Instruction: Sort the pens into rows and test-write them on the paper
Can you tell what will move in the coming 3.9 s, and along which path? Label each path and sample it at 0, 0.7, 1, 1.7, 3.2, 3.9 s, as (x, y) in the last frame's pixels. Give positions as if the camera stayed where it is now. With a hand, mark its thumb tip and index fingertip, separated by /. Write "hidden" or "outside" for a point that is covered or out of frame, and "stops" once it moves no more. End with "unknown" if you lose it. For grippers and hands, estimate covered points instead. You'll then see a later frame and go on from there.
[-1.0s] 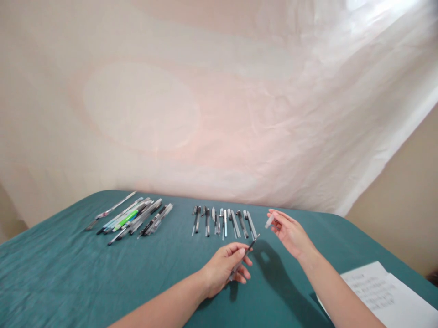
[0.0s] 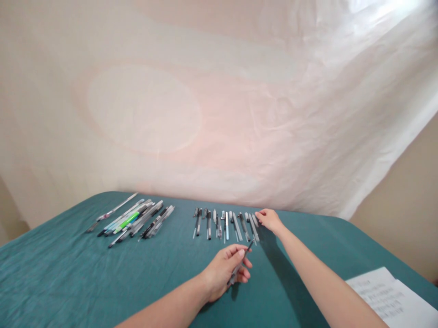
right hand: (256, 214)/(257, 218) (253, 234)/(251, 235) (265, 221)/(263, 221) (264, 230)/(260, 233) (248, 242)/(247, 246) (266, 222)/(264, 224)

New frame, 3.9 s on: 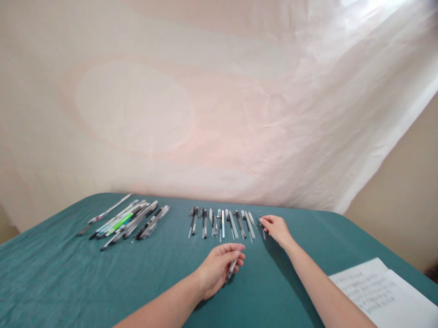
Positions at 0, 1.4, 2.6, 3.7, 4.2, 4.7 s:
clear pen with black grip: (233, 265) (238, 247) (257, 228) stops
frosted gray pen: hidden hidden hidden (137, 218) (154, 207) (229, 248)
translucent pen cap: hidden hidden hidden hidden (164, 198) (237, 229)
left hand: (241, 252)/(244, 249) (230, 237)/(231, 240) (229, 238)/(230, 239) (144, 214)/(146, 212) (158, 208)/(160, 207) (234, 243)/(235, 243)
right hand: (261, 219)/(260, 221) (237, 250)/(236, 253) (259, 224)/(260, 227) (267, 221)/(266, 223) (267, 219)/(266, 223) (251, 221)/(246, 226)

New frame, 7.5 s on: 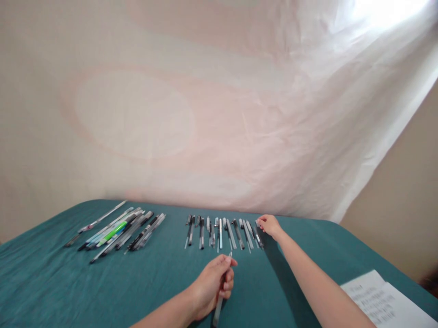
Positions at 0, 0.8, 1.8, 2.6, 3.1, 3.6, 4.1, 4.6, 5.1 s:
frosted gray pen: (222, 290) (224, 282) (222, 247) stops
left hand: (231, 257)/(234, 265) (226, 251)/(232, 254) (223, 247)/(225, 244) (223, 247)/(225, 247) stops
right hand: (257, 221)/(257, 220) (252, 223)/(251, 226) (245, 253)/(240, 270) (245, 256)/(242, 269) (242, 261)/(240, 268) (242, 259)/(238, 267) (242, 259)/(239, 266) (242, 259)/(237, 261) (241, 260)/(238, 259)

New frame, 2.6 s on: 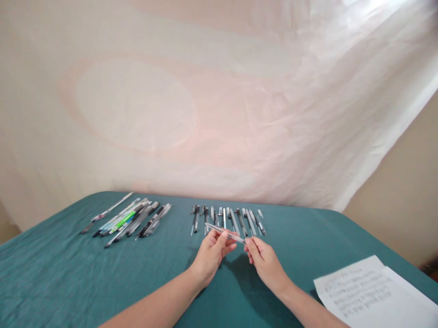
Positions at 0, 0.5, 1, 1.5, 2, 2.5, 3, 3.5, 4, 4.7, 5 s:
right hand: (248, 241)/(245, 252) (245, 245)/(243, 251) (246, 243)/(242, 250) (246, 243)/(242, 250) (245, 244)/(240, 245) (245, 245)/(241, 243) (245, 245)/(241, 247) (253, 236)/(249, 237) (265, 218)/(262, 219) (261, 214)/(258, 218) (242, 246)/(241, 250)

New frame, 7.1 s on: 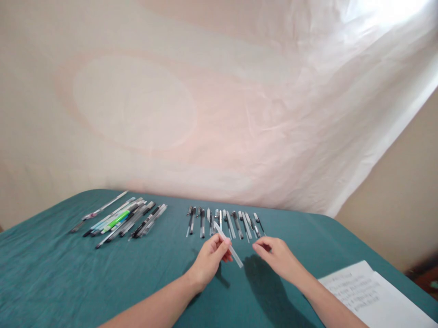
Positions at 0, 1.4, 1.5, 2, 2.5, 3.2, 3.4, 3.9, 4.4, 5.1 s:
frosted gray pen: (229, 245) (267, 227) stops
clear pen with black grip: hidden hidden hidden (152, 222) (151, 221) (236, 249) (238, 259) (234, 264) (235, 270) (236, 268)
translucent pen cap: hidden hidden hidden (160, 210) (161, 210) (246, 232) (247, 241) (244, 246) stops
left hand: (229, 240)/(230, 247) (230, 240)/(234, 243) (229, 240)/(233, 243) (185, 216)/(187, 211) (161, 217)/(158, 215) (243, 240)/(240, 249) (244, 252)/(240, 260) (241, 258)/(238, 266) (241, 258)/(239, 266) (240, 253)/(246, 263)
right hand: (256, 246)/(256, 253) (270, 229)/(272, 237) (271, 228)/(273, 238) (275, 226)/(273, 231) (275, 227)/(273, 231) (258, 224)/(251, 232) (250, 232)/(251, 242) (247, 235)/(249, 246) (248, 235)/(250, 246) (250, 234)/(243, 237)

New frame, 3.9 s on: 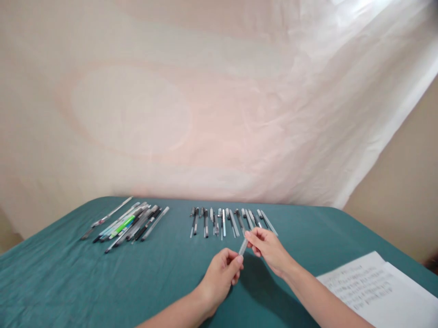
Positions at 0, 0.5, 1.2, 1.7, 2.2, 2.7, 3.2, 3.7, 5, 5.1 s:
translucent pen cap: (244, 244) (245, 245) (246, 243) (246, 243) (246, 243) (246, 243) (246, 242) (245, 242) (262, 223) (269, 219)
right hand: (248, 233)/(250, 243) (249, 233)/(252, 243) (251, 231)/(244, 235) (249, 233)/(244, 236) (249, 234)/(243, 236) (249, 235)/(244, 237) (249, 234)/(243, 233) (249, 234)/(245, 234) (267, 217)/(262, 213) (271, 212)/(268, 210)

